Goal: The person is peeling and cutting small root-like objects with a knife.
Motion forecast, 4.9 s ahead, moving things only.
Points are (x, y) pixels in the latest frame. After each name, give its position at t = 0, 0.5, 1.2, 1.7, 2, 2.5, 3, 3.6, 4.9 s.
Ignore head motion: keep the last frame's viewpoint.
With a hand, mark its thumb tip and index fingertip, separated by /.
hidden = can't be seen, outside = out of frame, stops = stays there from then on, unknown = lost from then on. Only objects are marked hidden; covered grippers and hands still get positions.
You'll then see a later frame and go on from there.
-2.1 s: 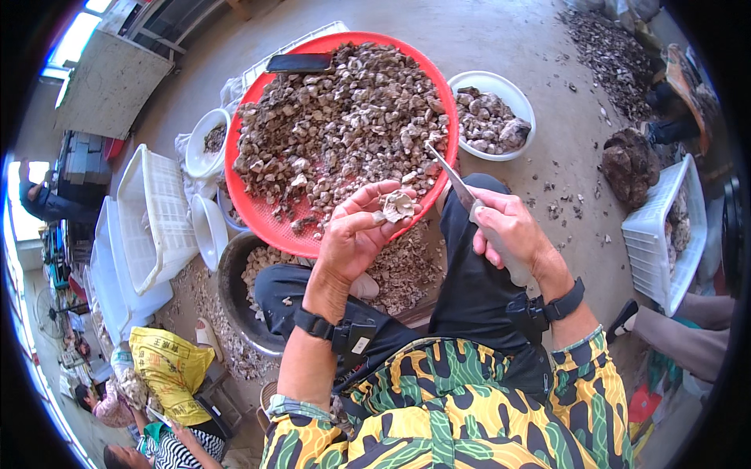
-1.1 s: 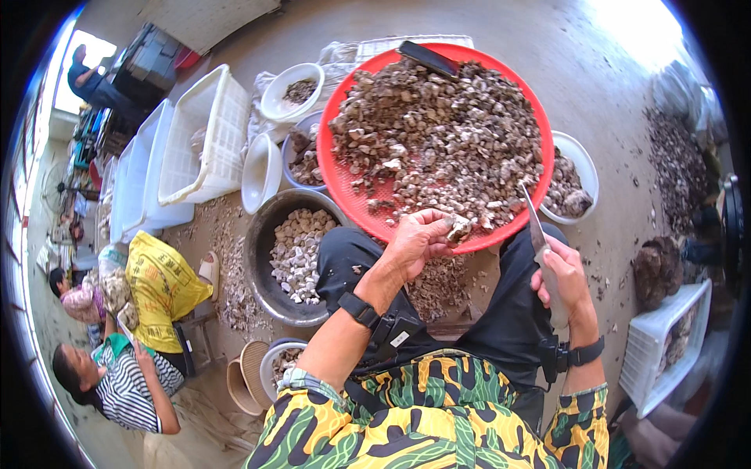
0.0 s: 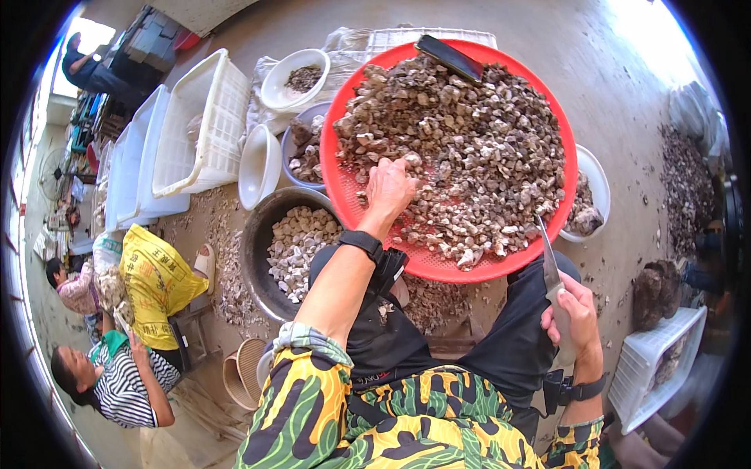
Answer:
knife with gray handle: (553, 281) (550, 280) (545, 283) (455, 326) (438, 321) (407, 339) (428, 360) (433, 351) (424, 352)
small whitish root piece: (411, 162) (412, 189) (436, 249) (420, 306) (413, 310) (389, 335) stops
left hand: (410, 179)/(402, 166) (408, 183)/(408, 179) (419, 252)/(424, 238) (416, 315)/(420, 287) (416, 322)/(411, 296) (391, 344)/(386, 319) stops
right hand: (561, 291)/(547, 267) (559, 288)/(544, 266) (546, 288)/(535, 266) (454, 344)/(449, 305) (443, 346)/(438, 306) (420, 364)/(409, 330) (449, 379)/(422, 356) (460, 375)/(433, 348) (441, 374)/(420, 346)

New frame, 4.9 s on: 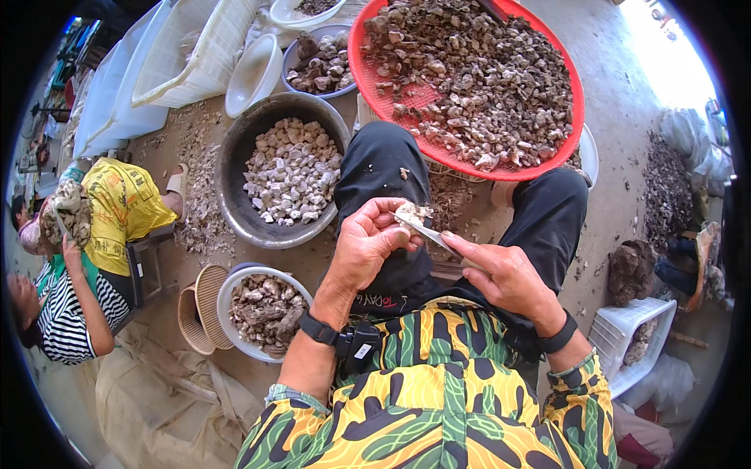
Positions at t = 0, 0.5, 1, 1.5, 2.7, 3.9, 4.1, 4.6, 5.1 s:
knife with gray handle: (449, 244) (456, 248) (442, 232) (447, 246) (461, 247) (446, 224) (460, 246) (448, 242) (455, 248)
small whitish root piece: (411, 217) (410, 215) (413, 220) (410, 215) (415, 219) (419, 231) (414, 220) stops
left hand: (408, 230)/(407, 204) (402, 228)/(402, 198) (406, 229)/(408, 203) (403, 224)/(404, 202) (407, 231)/(412, 203) (413, 237)/(418, 215) (408, 232)/(411, 206) stops
right hand: (465, 275)/(448, 232) (474, 279)/(458, 237) (461, 266)/(448, 221) (464, 277)/(452, 236) (486, 277)/(464, 237) (471, 254)/(452, 218) (481, 274)/(461, 236) (469, 274)/(451, 232) (478, 278)/(459, 239)

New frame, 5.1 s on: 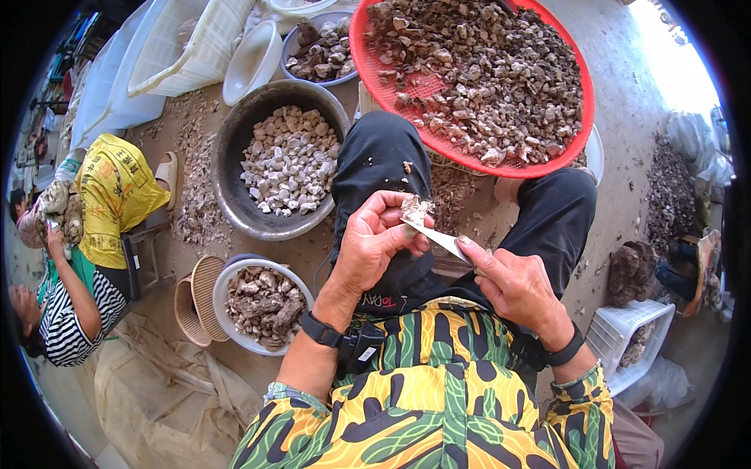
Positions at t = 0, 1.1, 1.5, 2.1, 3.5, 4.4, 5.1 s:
knife with gray handle: (459, 247) (451, 234) (455, 225) (458, 240) (449, 235) (445, 229) (445, 228)
small whitish root piece: (414, 215) (416, 224) (419, 227) (421, 230) (417, 227) (417, 230) (421, 233)
left hand: (410, 221)/(409, 199) (416, 234)/(418, 210) (418, 237)/(421, 213) (422, 240)/(423, 217) (411, 232)/(425, 206) (414, 237)/(431, 212) (420, 232)/(433, 216)
right hand: (481, 279)/(463, 239) (473, 269)/(457, 224) (475, 259)/(460, 217) (484, 267)/(464, 229) (472, 265)/(454, 225) (467, 265)/(452, 221) (465, 263)/(450, 218)

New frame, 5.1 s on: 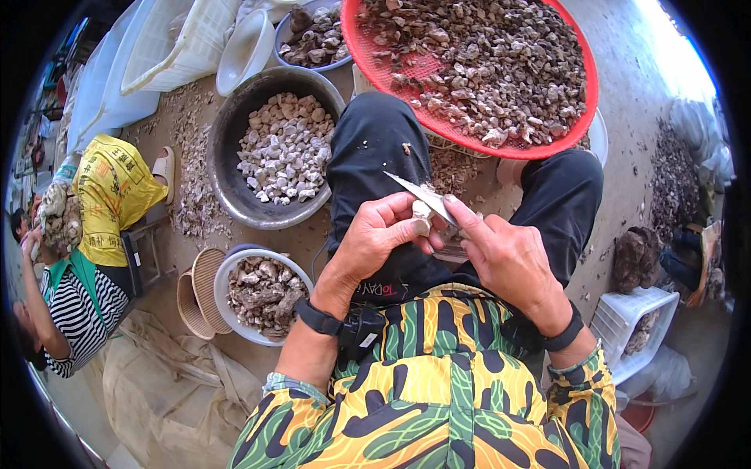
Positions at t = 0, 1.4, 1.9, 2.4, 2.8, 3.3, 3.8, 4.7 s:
knife with gray handle: (446, 211) (455, 229) (454, 222) (455, 225) (475, 205) (486, 212) (582, 186) (593, 174)
small whitish root piece: (421, 217) (417, 214) (417, 212) (418, 208) (419, 206) (375, 197) hidden hidden
left hand: (420, 216)/(434, 199) (405, 216)/(414, 197) (404, 208)/(418, 184) (416, 212)/(426, 184) (423, 225)/(428, 183) (393, 212)/(397, 174) (326, 128)/(325, 111) (420, 79)/(418, 80)
right hand: (468, 248)/(452, 201) (482, 261)/(463, 217) (480, 260)/(463, 211) (480, 262)/(462, 215) (485, 247)/(474, 199) (499, 249)/(493, 201) (573, 200)/(582, 158) (594, 182)/(588, 152)

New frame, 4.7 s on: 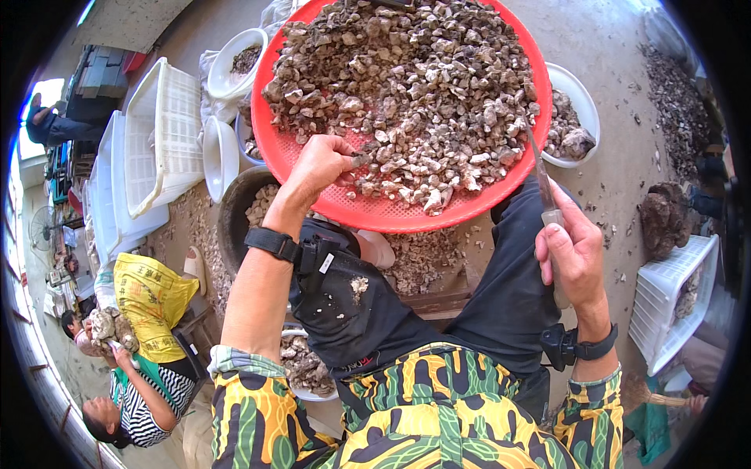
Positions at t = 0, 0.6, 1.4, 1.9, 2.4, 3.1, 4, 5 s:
knife with gray handle: (550, 211) (547, 208) (532, 202) (535, 195) (539, 195) (538, 195) (536, 190) (537, 187)
left hand: (351, 161)/(350, 162) (368, 159)/(374, 151) (369, 154)/(366, 158) (376, 151)/(375, 156) (441, 176)/(446, 171) (463, 187)/(464, 180) (397, 160)/(394, 176) (300, 121)/(328, 104)
right hand: (550, 225)/(542, 180) (545, 220)/(539, 175) (530, 211)/(523, 169) (533, 208)/(526, 164) (536, 207)/(530, 164) (535, 206)/(529, 165) (533, 199)/(528, 160) (531, 195)/(527, 157)

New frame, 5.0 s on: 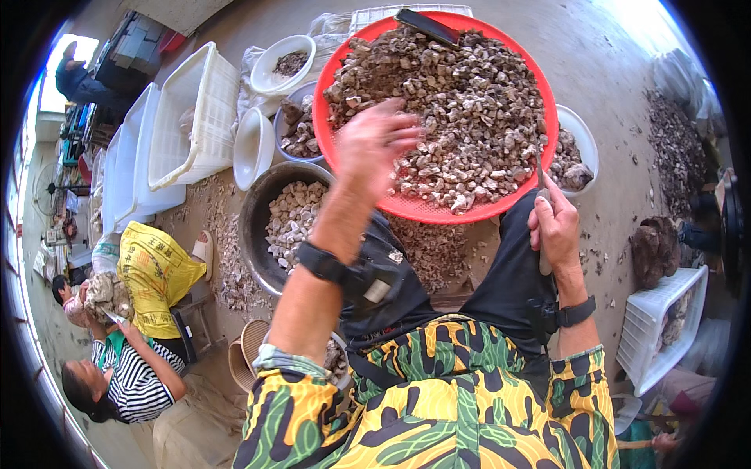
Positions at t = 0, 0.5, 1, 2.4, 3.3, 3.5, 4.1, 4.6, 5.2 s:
left hand: (386, 114)/(401, 108) (394, 159)/(390, 154) (370, 148)/(360, 142) (359, 148)/(359, 146) (380, 136)/(376, 138) (382, 148)/(371, 147) (402, 105)/(399, 108) (431, 100)/(433, 95) (359, 144)/(365, 139)

